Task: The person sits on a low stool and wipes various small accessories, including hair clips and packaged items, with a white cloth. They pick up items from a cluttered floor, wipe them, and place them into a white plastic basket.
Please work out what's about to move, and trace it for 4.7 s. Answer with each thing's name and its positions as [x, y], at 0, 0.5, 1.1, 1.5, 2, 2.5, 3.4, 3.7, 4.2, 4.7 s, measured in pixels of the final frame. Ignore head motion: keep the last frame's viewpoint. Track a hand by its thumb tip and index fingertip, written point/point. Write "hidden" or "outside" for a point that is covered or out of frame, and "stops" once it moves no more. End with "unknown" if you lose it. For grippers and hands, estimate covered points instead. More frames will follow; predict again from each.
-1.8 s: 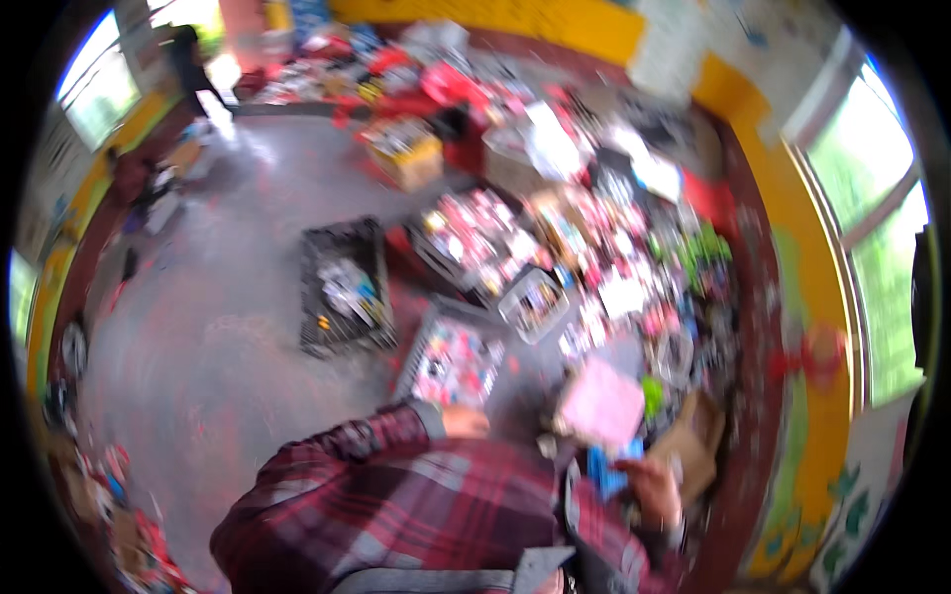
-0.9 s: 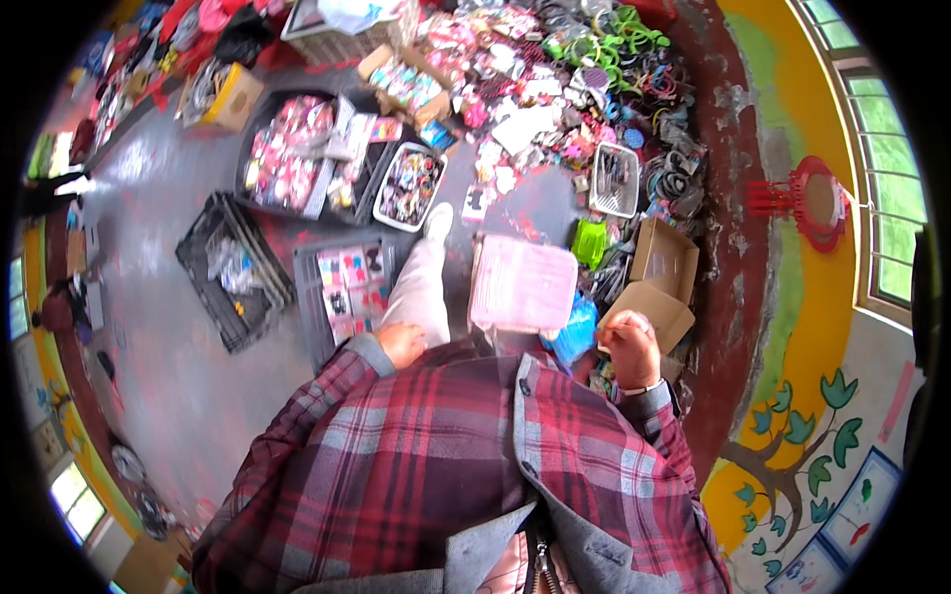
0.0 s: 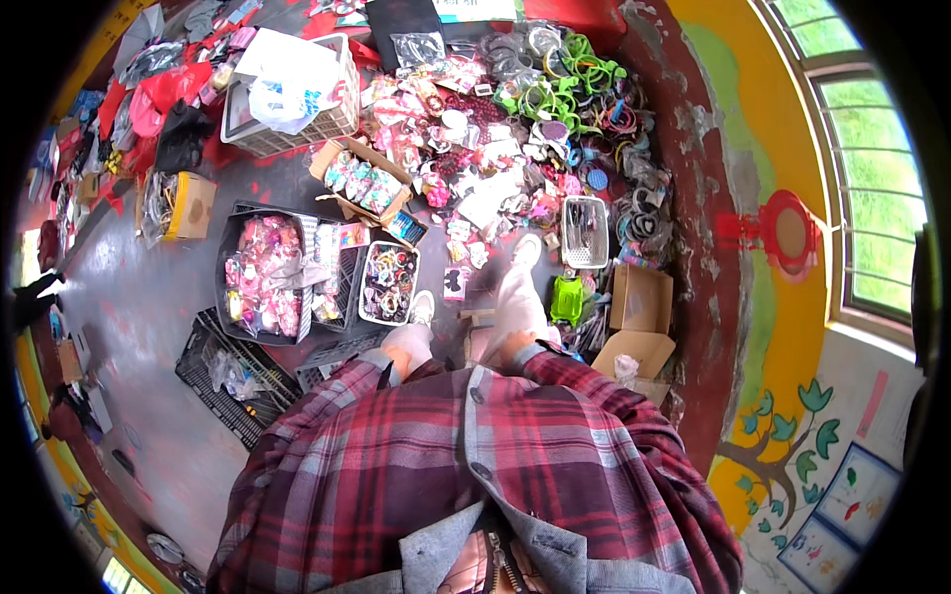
packaged black bow hair accessory: [455, 282] [455, 282] [455, 282] [452, 276] [495, 281] [495, 281] [491, 286] [482, 258] [507, 283] [480, 254]
left hand: [424, 358]/[417, 353] [488, 364]/[486, 367] [445, 289]/[442, 293] [454, 284]/[437, 284] [460, 259]/[457, 264] [455, 254]/[454, 248] [432, 256]/[432, 256] [451, 243]/[449, 242] [480, 268]/[502, 249] [473, 253]/[471, 233]
right hand: [498, 359]/[506, 344] [577, 335]/[576, 333] [527, 309]/[528, 309] [520, 297]/[517, 294] [524, 295]/[525, 292] [506, 264]/[502, 259] [495, 275]/[494, 273] [494, 251]/[492, 249] [534, 280]/[520, 274] [679, 303]/[683, 291]

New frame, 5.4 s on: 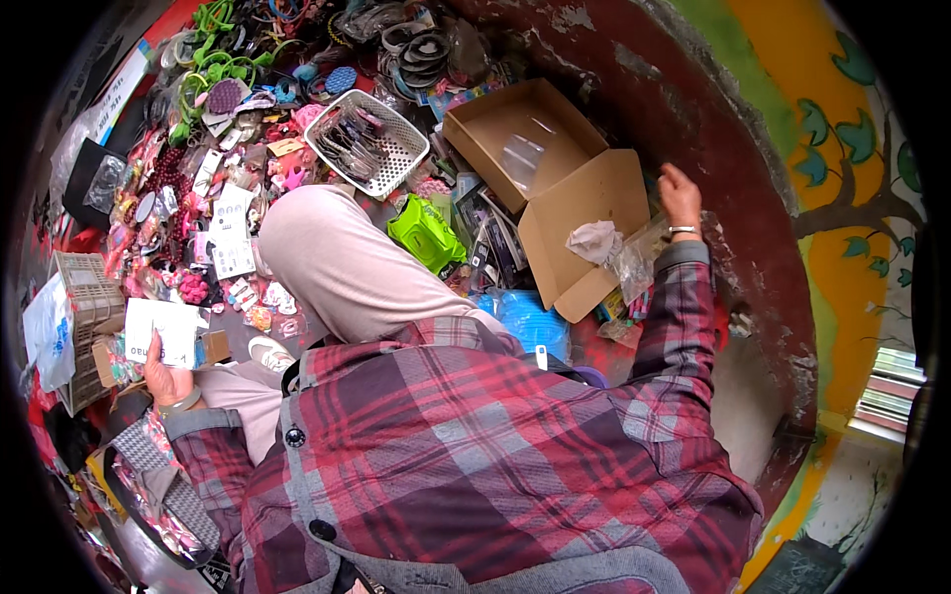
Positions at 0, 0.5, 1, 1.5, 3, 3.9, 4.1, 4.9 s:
packaged black bow hair accessory: [162, 333] [162, 342] [161, 316] [92, 377] [109, 372] [132, 378] [106, 380] [118, 362]
white cloth: [593, 241] [584, 238] [587, 103] [160, 363] [147, 334] [124, 311] [166, 345] [175, 248]
left hand: [154, 334]/[154, 315] [154, 339]/[154, 325] [160, 331]/[153, 311] [87, 386]/[86, 328] [114, 377]/[111, 333] [114, 382]/[112, 324] [108, 396]/[104, 351] [110, 380]/[104, 340]
right hand: [662, 176]/[664, 163] [586, 226]/[585, 233] [603, 92]/[589, 77] [147, 385]/[107, 360] [140, 368]/[116, 352] [121, 346]/[104, 325] [161, 391]/[136, 374] [149, 223]/[148, 240]

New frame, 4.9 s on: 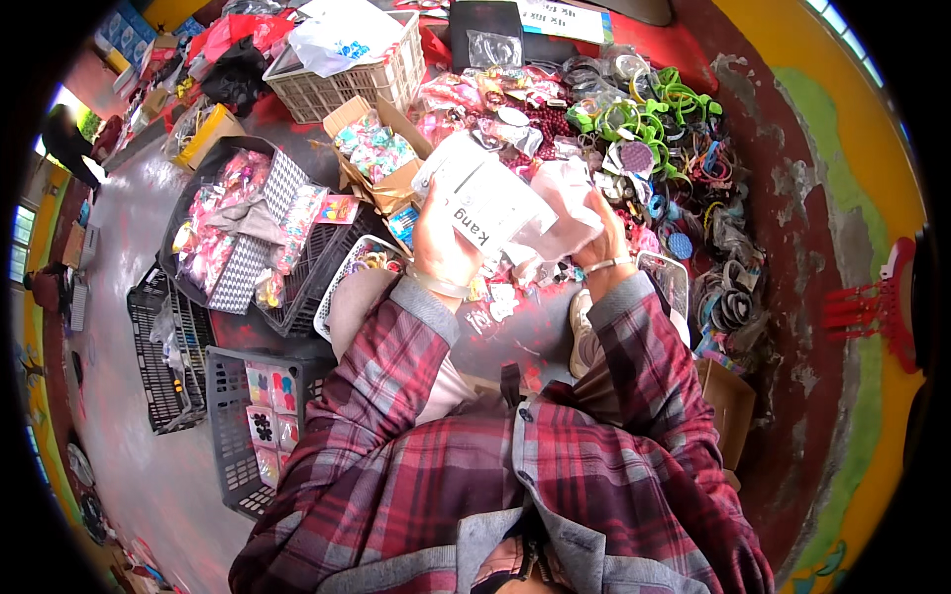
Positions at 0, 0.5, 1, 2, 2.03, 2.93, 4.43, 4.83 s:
packaged black bow hair accessory: [484, 200] [521, 142] [471, 241] [488, 249] [473, 247] [484, 204] [494, 278] [504, 289]
white cloth: [562, 211] [548, 171] [463, 161] [472, 170] [470, 176] [555, 226] [541, 283] [528, 279]
left hand: [434, 177]/[471, 158] [445, 183]/[475, 172] [443, 193]/[482, 167] [454, 183]/[501, 170] [444, 183]/[489, 168] [440, 181]/[488, 174] [469, 227]/[473, 233] [489, 231]/[478, 241]
right hand: [593, 185]/[567, 182] [549, 201]/[544, 171] [467, 217]/[462, 171] [476, 196]/[478, 153] [469, 214]/[471, 169] [518, 246]/[506, 208] [506, 239]/[498, 240] [499, 251]/[495, 251]

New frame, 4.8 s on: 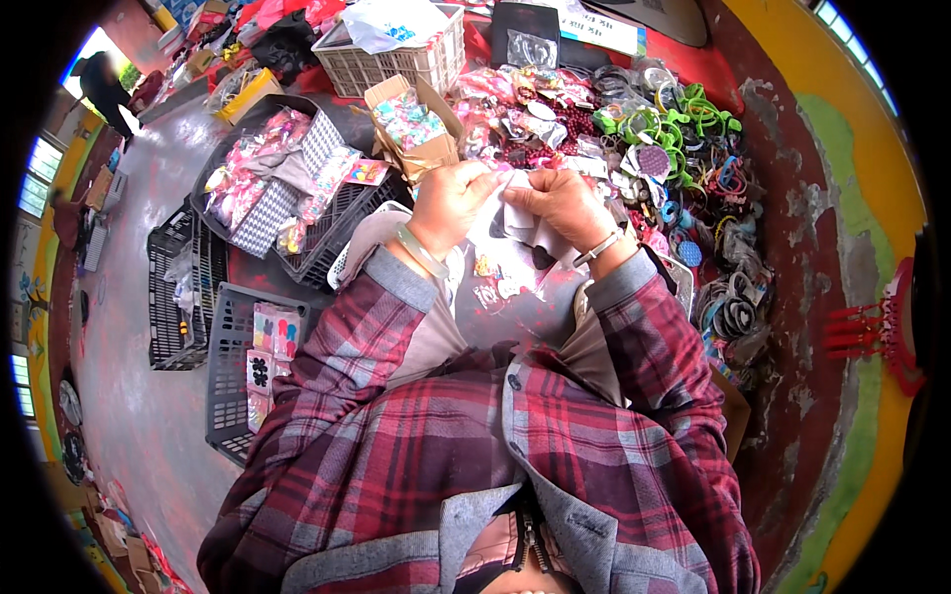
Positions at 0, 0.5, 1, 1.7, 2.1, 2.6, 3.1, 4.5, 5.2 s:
packaged black bow hair accessory: [510, 230] [486, 201] [495, 240] [472, 190] [457, 198] [457, 206] [437, 199] [475, 198] [497, 238]
white cloth: [532, 226] [551, 237] [542, 228] [560, 154] [468, 149] [450, 114] [440, 138] [562, 172] [528, 207]
left hand: [501, 174]/[491, 185] [441, 158]/[442, 169] [502, 233]/[490, 207] [456, 177]/[466, 175] [421, 154]/[466, 136] [393, 168]/[452, 146] [379, 164]/[440, 137] [461, 203]/[463, 155] [498, 209]/[509, 198]
right hand: [508, 195]/[506, 198] [529, 209]/[526, 207] [534, 222]/[539, 214] [593, 126]/[573, 116] [462, 218]/[460, 165] [452, 180]/[449, 128] [442, 207]/[436, 157] [598, 138]/[550, 126] [523, 175]/[518, 169]

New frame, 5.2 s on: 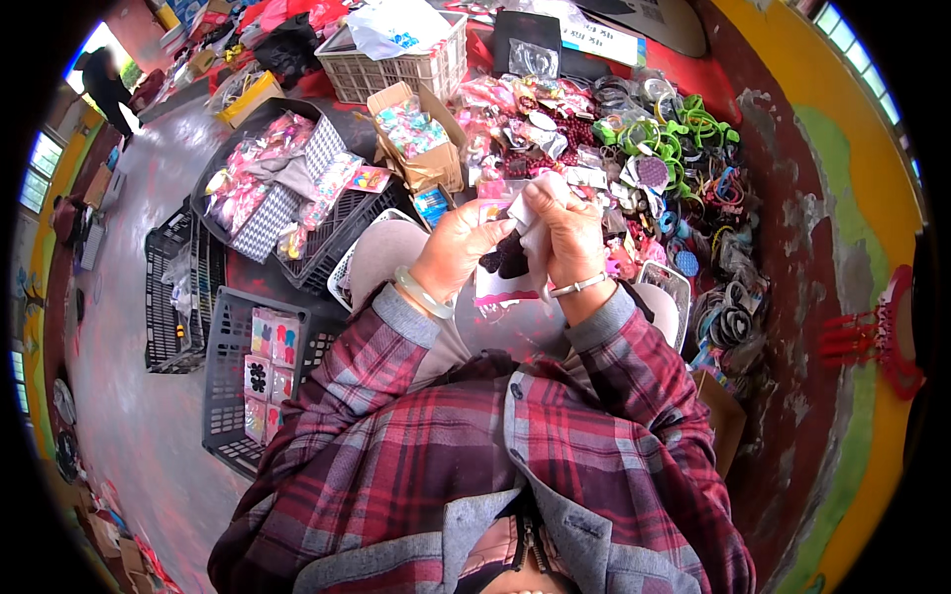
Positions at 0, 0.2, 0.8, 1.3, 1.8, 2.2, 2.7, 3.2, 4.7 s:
packaged black bow hair accessory: [505, 249] [503, 249] [463, 219] [461, 223] [452, 222] [459, 224] [482, 219] [439, 186] [478, 195]
white cloth: [536, 220] [537, 224] [612, 190] [476, 185] [472, 182] [466, 165] [492, 149] [546, 209] [515, 240]
left hand: [507, 222]/[518, 210] [507, 221]/[518, 208] [435, 192]/[447, 185] [434, 176]/[477, 166] [414, 177]/[473, 157] [423, 181]/[482, 159] [458, 195]/[482, 181] [395, 173]/[418, 154] [440, 192]/[450, 186]
right hand: [533, 189]/[528, 182] [542, 182]/[536, 180] [642, 180]/[634, 152] [457, 252]/[459, 204] [458, 234]/[458, 196] [465, 210]/[470, 175] [508, 163]/[507, 165] [588, 184]/[556, 174] [526, 208]/[532, 196]

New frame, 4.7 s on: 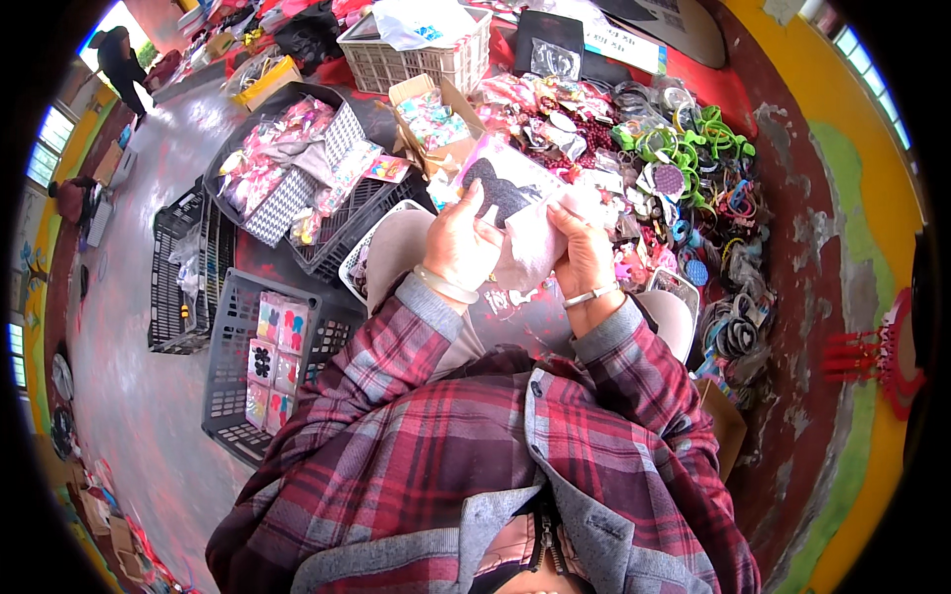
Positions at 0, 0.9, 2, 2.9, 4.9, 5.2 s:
packaged black bow hair accessory: [504, 190] [463, 202] [497, 244] [500, 178] [519, 236] [517, 247]
white cloth: [538, 238] [568, 199] [507, 175] [474, 263] [583, 191] [606, 193]
left hand: [467, 185]/[476, 180] [438, 176]/[473, 165] [451, 186]/[503, 164] [448, 184]/[504, 170] [510, 226]/[533, 210] [507, 239]/[526, 222]
right hand: [551, 206]/[557, 195] [593, 187]/[578, 171] [488, 211]/[485, 163] [469, 253]/[459, 200] [590, 161]/[573, 164] [635, 159]/[594, 154]

